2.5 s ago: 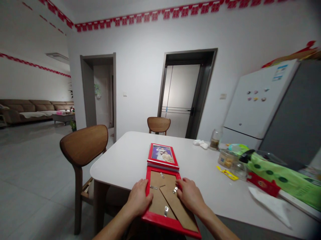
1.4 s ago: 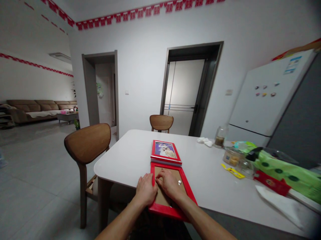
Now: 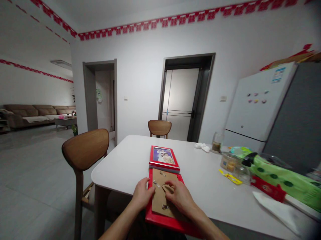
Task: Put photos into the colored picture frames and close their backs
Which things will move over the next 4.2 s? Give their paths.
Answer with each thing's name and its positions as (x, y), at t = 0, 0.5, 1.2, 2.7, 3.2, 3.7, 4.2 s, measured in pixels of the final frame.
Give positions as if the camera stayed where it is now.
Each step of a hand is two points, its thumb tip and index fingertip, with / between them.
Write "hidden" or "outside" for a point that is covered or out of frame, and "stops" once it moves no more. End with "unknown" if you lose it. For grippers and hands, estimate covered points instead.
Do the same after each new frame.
red picture frame: (169, 199) (172, 203) (168, 199) (176, 194) (181, 199) (181, 201) (180, 202)
brown backing board: (167, 193) (159, 191) (129, 183) stops
photo of couple with red dress: hidden hidden (166, 195) (173, 185) (149, 190) (155, 194) (154, 193)
left hand: (154, 188)/(153, 180) (148, 180)/(148, 184) (124, 175)/(125, 176) (178, 208)/(179, 188) (140, 196)/(135, 187) (141, 203)/(139, 189) (153, 207)/(159, 195)
right hand: (169, 191)/(165, 183) (168, 184)/(165, 181) (172, 199)/(169, 197) (186, 186)/(185, 185) (197, 196)/(197, 191) (197, 198)/(196, 190) (196, 199)/(194, 192)

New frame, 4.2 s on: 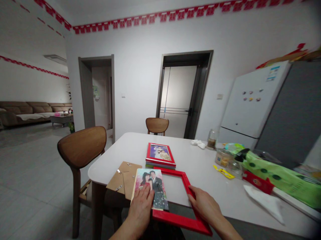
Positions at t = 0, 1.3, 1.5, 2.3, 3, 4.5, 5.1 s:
red picture frame: (176, 197) (174, 197) (174, 197) (172, 194) (173, 193) (167, 190) (169, 193)
brown backing board: (125, 180) (125, 180) (125, 180) (125, 180) (127, 178) (166, 188) (168, 191)
photo of couple with red dress: (150, 188) (176, 191) (175, 189) (171, 191) (172, 191) hidden hidden
left hand: (149, 201)/(155, 190) (169, 218)/(164, 193) (170, 227)/(166, 198) (170, 227)/(168, 209) (117, 188)/(125, 178) (167, 224)/(166, 203) (166, 221)/(163, 197)
right hand: (190, 193)/(188, 187) (183, 182)/(177, 179) (182, 180)/(176, 177) (180, 184)/(182, 183) (141, 188)/(143, 180) (180, 206)/(175, 197) (180, 189)/(178, 194)

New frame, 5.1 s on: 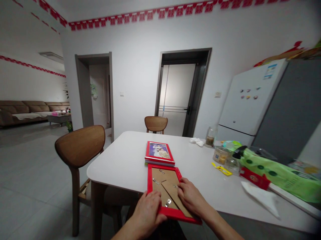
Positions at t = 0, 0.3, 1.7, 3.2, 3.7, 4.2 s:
red picture frame: (168, 190) (167, 191) (165, 191) (163, 187) (178, 185) (210, 182)
brown backing board: (167, 189) (166, 190) (165, 191) (162, 185) (177, 184) hidden
left hand: (166, 217)/(163, 194) (166, 219)/(163, 196) (166, 228)/(162, 201) (159, 217)/(158, 195) (171, 210)/(168, 199) (213, 195)/(195, 169)
right hand: (178, 186)/(177, 190) (177, 185)/(175, 186) (157, 178)/(157, 184) (170, 222)/(160, 208) (197, 193)/(187, 188) (218, 186)/(216, 180)

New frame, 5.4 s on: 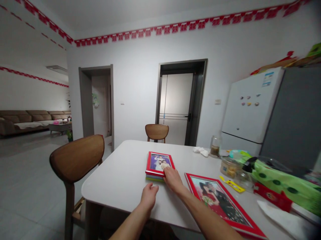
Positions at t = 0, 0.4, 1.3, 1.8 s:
red frame with purple photo: (160, 163) (160, 179) (168, 214) (169, 216)
right hand: (164, 176)/(162, 171) (165, 192)/(163, 180) (188, 214)/(183, 206) (182, 204)/(180, 208)

